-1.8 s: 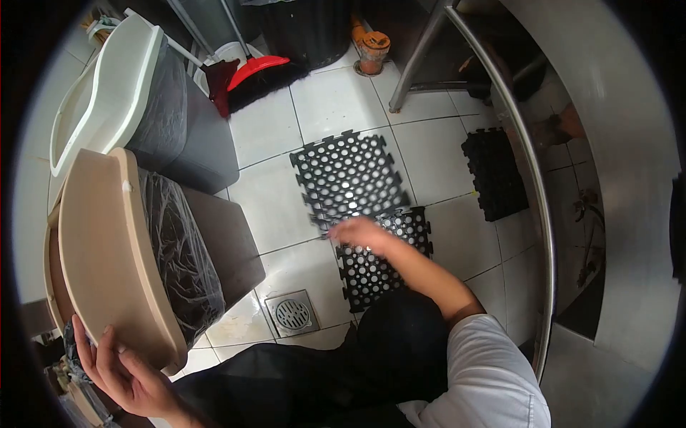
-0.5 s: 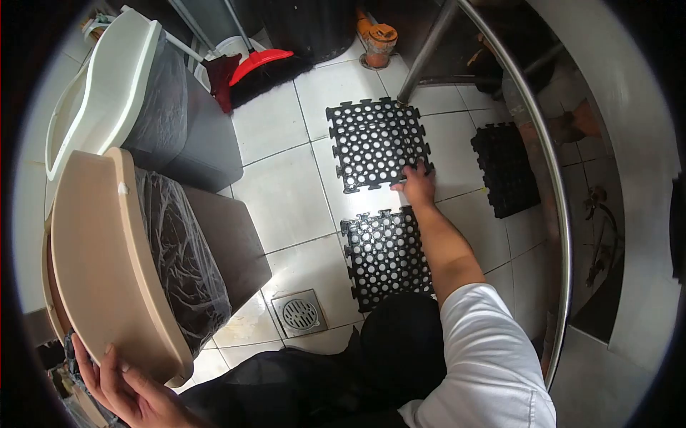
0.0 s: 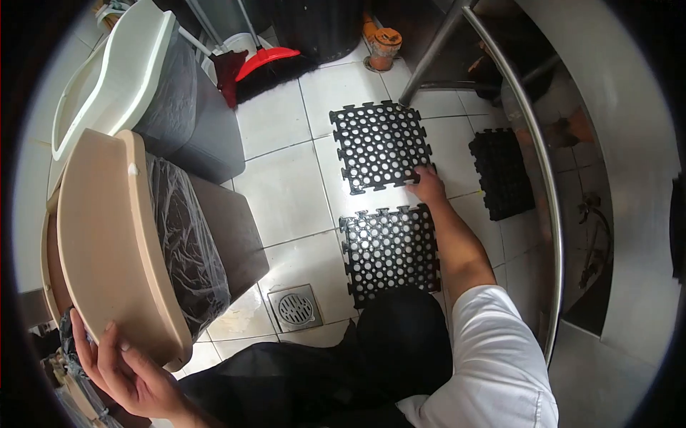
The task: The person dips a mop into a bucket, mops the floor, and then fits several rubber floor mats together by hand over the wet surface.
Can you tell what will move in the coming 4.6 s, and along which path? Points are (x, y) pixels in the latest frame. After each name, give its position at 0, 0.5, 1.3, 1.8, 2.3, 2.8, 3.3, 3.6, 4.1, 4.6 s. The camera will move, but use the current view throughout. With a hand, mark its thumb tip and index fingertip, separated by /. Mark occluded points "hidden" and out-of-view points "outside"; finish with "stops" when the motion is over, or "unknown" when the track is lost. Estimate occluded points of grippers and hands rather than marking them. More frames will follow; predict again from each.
black perforated rubber mat tile: (390, 254) (394, 249) (368, 237) (301, 157) (295, 155) (290, 164) stops
right hand: (408, 186)/(418, 169) (420, 268)/(443, 262) (418, 237)/(424, 228) (346, 154)/(352, 142) (316, 188)/(312, 184) (312, 194)/(308, 195) stops

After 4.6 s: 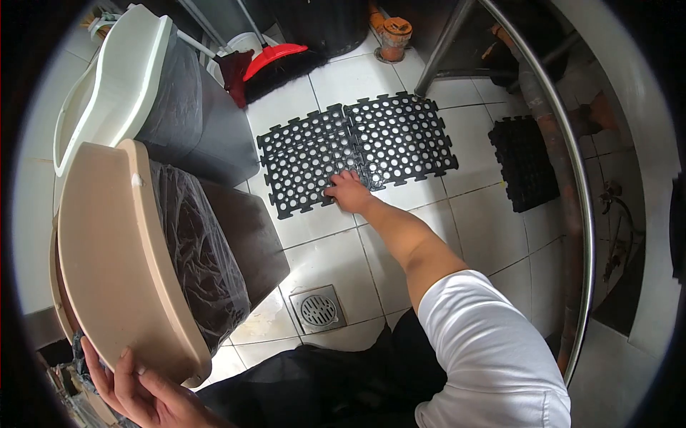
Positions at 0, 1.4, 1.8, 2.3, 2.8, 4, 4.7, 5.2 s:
black perforated rubber mat tile: hidden hidden hidden hidden hidden (500, 186) (416, 254) (362, 261)
left hand: (127, 369)/(113, 340) (131, 377)/(118, 348) (131, 368)/(119, 338) (142, 373)/(126, 349) (133, 369)/(123, 346) (138, 366)/(115, 340) (367, 285)/(352, 271) (324, 293)/(314, 296)
right hand: (335, 193)/(327, 192) (324, 154)/(337, 123) (330, 135)/(347, 118) (355, 159)/(357, 144) (353, 180)/(359, 165) (461, 220)/(476, 207) (451, 258)/(464, 253) (406, 252)/(415, 249)

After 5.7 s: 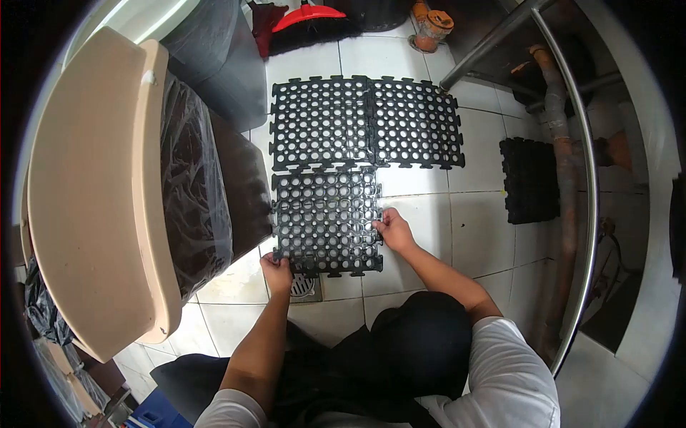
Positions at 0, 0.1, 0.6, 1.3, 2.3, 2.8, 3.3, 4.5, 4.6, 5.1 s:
left hand: (284, 256)/(273, 252) (285, 256)/(274, 251) (289, 250)/(272, 239) (287, 224)/(276, 207) (286, 256)/(273, 251) (317, 194)/(295, 165) (317, 202)/(318, 167) (316, 234)/(303, 197) (320, 235)/(305, 199) (327, 239)/(311, 205)
right hand: (374, 219)/(386, 217) (374, 218)/(386, 216) (372, 215)/(383, 209) (346, 207)/(352, 171) (344, 204)/(352, 169) (320, 193)/(322, 161) (343, 199)/(351, 165) (356, 208)/(367, 175) (357, 235)/(357, 199) (372, 244)/(356, 215)

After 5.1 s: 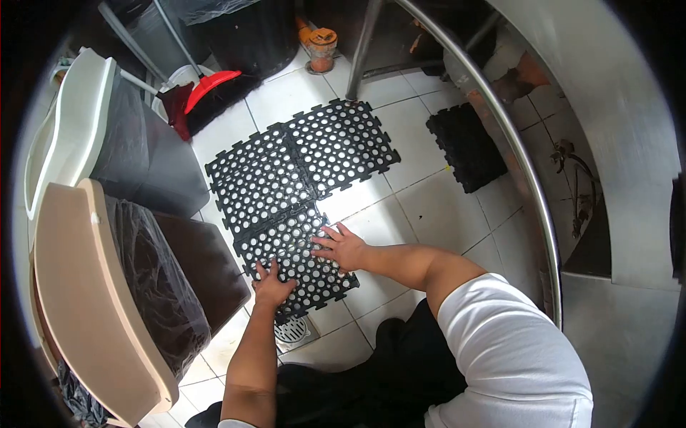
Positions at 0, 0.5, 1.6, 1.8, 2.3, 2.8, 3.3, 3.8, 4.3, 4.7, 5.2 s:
black perforated rubber mat tile: hidden (467, 142) (389, 219) (387, 226) (388, 225) (396, 223) (380, 223) stops
left hand: (296, 282)/(272, 257) (299, 288)/(274, 255) (296, 285)/(279, 259) (294, 283)/(279, 260) (365, 261)/(352, 255) (352, 249)/(347, 244) (357, 261)/(342, 249) (362, 275)/(341, 256) (345, 256)/(330, 228) (334, 246)/(330, 225) (333, 257)/(331, 234)
right hand: (338, 271)/(313, 251) (463, 173)/(473, 165) (366, 268)/(370, 258) (381, 240)/(394, 224) (425, 210)/(436, 211) (442, 198)/(441, 205) (417, 197)/(420, 207) (414, 206)/(425, 195) (348, 225)/(343, 199) (320, 221)/(316, 197) (336, 204)/(336, 185)

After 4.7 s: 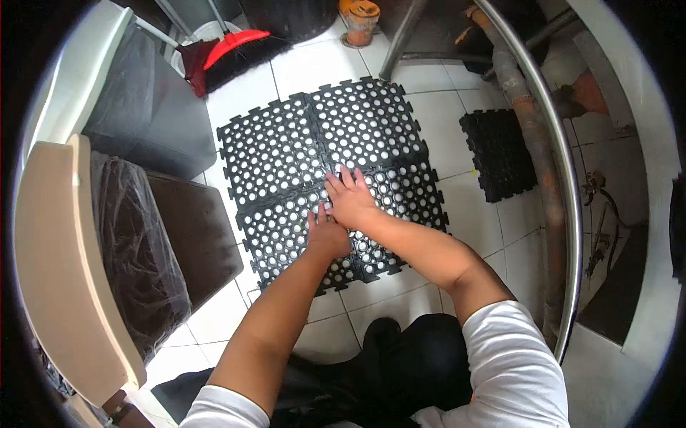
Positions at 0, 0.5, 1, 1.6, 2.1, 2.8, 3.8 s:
left hand: (342, 235)/(342, 211) (339, 246)/(340, 221) (356, 255)/(352, 231) (362, 277)/(363, 255) (357, 283)/(353, 260) (341, 286)/(331, 253) (336, 296)/(329, 258)
right hand: (331, 206)/(331, 179) (351, 190)/(355, 170) (358, 188)/(371, 166) (390, 166)/(418, 153) (384, 177)/(402, 157) (395, 172)/(399, 166) (498, 173)/(494, 178)

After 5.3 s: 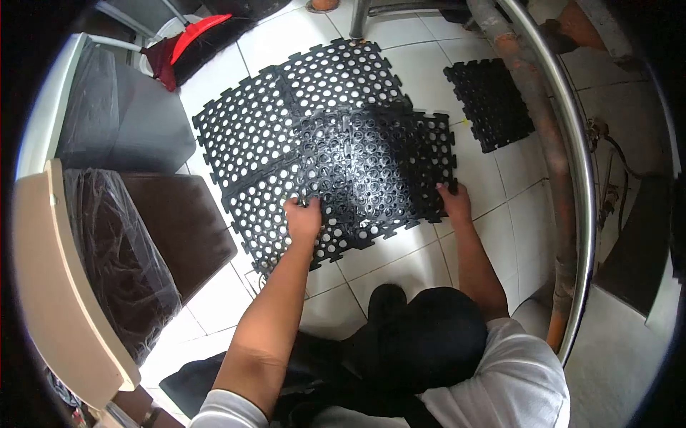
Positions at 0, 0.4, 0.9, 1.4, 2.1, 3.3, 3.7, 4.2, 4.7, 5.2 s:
black perforated rubber mat tile: (356, 166) (356, 166) (355, 167) (260, 169) (273, 160) (270, 164) stops
black perforated rubber mat tile: (407, 166) (409, 165) (385, 159) (364, 142) (386, 152) (377, 143) (376, 143) stops
left hand: (314, 196)/(294, 196) (317, 195)/(296, 194) (300, 189)/(296, 196) (226, 206)/(232, 204) (293, 203)/(279, 176) (299, 218)/(298, 179) (294, 216)/(299, 180) (294, 217)/(298, 180) (296, 217)/(298, 180) (302, 215)/(297, 179)
right hand: (437, 183)/(450, 179) (440, 184)/(449, 181) (420, 179)/(420, 181) (419, 154)/(417, 150) (382, 199)/(372, 163) (353, 162)/(364, 137) (358, 152)/(363, 137) (346, 143)/(357, 127) (333, 192)/(322, 154) (355, 200)/(331, 157)

